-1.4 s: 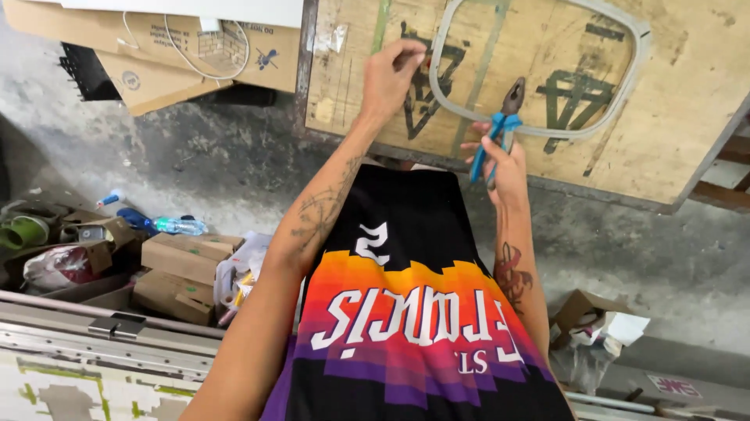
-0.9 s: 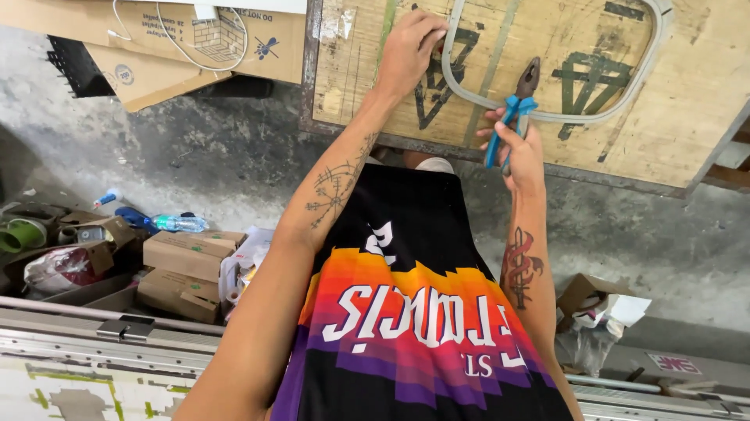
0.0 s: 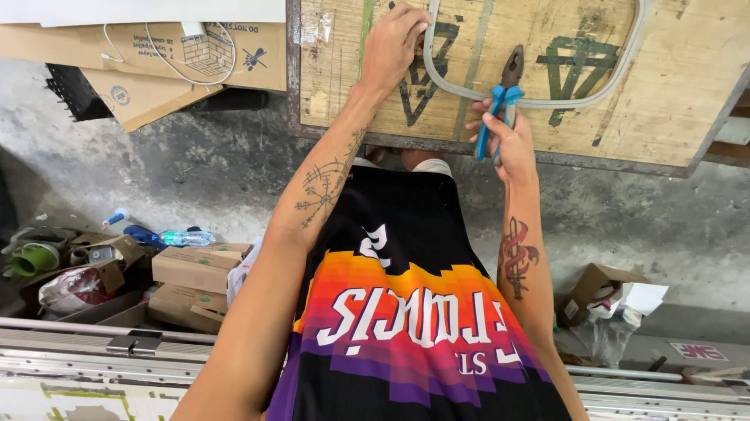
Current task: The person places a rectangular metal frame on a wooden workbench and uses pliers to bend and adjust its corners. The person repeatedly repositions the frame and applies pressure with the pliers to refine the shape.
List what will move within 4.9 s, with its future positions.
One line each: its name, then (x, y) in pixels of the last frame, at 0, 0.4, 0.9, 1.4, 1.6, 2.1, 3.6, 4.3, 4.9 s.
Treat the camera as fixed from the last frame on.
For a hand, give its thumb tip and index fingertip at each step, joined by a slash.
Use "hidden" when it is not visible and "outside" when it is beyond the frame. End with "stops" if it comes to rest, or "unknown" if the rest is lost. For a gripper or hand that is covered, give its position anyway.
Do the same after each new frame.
blue-handled pliers: (503, 99) (503, 100) (488, 84) (437, 45) (436, 47) (441, 48) (439, 55) (446, 32) (442, 35)
left hand: (425, 23)/(431, 21) (423, 25)/(428, 24) (425, 30)/(426, 23) (420, 27)/(421, 21) (420, 27)/(420, 20) (418, 36)/(418, 13) (397, 43)/(408, 21) (396, 38)/(395, 12) (395, 40)/(394, 13)
right hand: (484, 111)/(482, 103) (484, 111)/(482, 102) (463, 125)/(487, 94) (428, 87)/(458, 42) (430, 90)/(457, 42) (435, 91)/(462, 46) (446, 93)/(458, 49) (461, 66)/(462, 15) (463, 69)/(455, 17)

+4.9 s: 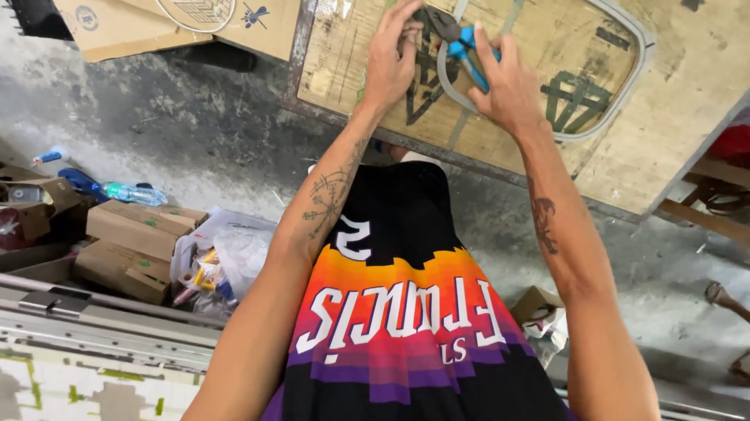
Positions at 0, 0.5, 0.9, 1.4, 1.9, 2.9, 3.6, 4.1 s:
blue-handled pliers: (462, 46) (474, 28) (468, 37) (499, 39) (685, 150) (686, 160) stops
left hand: (414, 37)/(421, 10) (419, 36)/(420, 15) (420, 55)/(423, 37) (418, 57)/(427, 38) outside (436, 49)/(440, 40) (451, 54)/(442, 45) (447, 52)/(437, 49)
right hand: (471, 84)/(478, 32) (482, 59)/(495, 3) (478, 72)/(487, 15) (506, 88)/(519, 28) (643, 160)/(691, 161) (606, 99)/(619, 105) (608, 109)/(621, 108) (606, 109)/(621, 107)

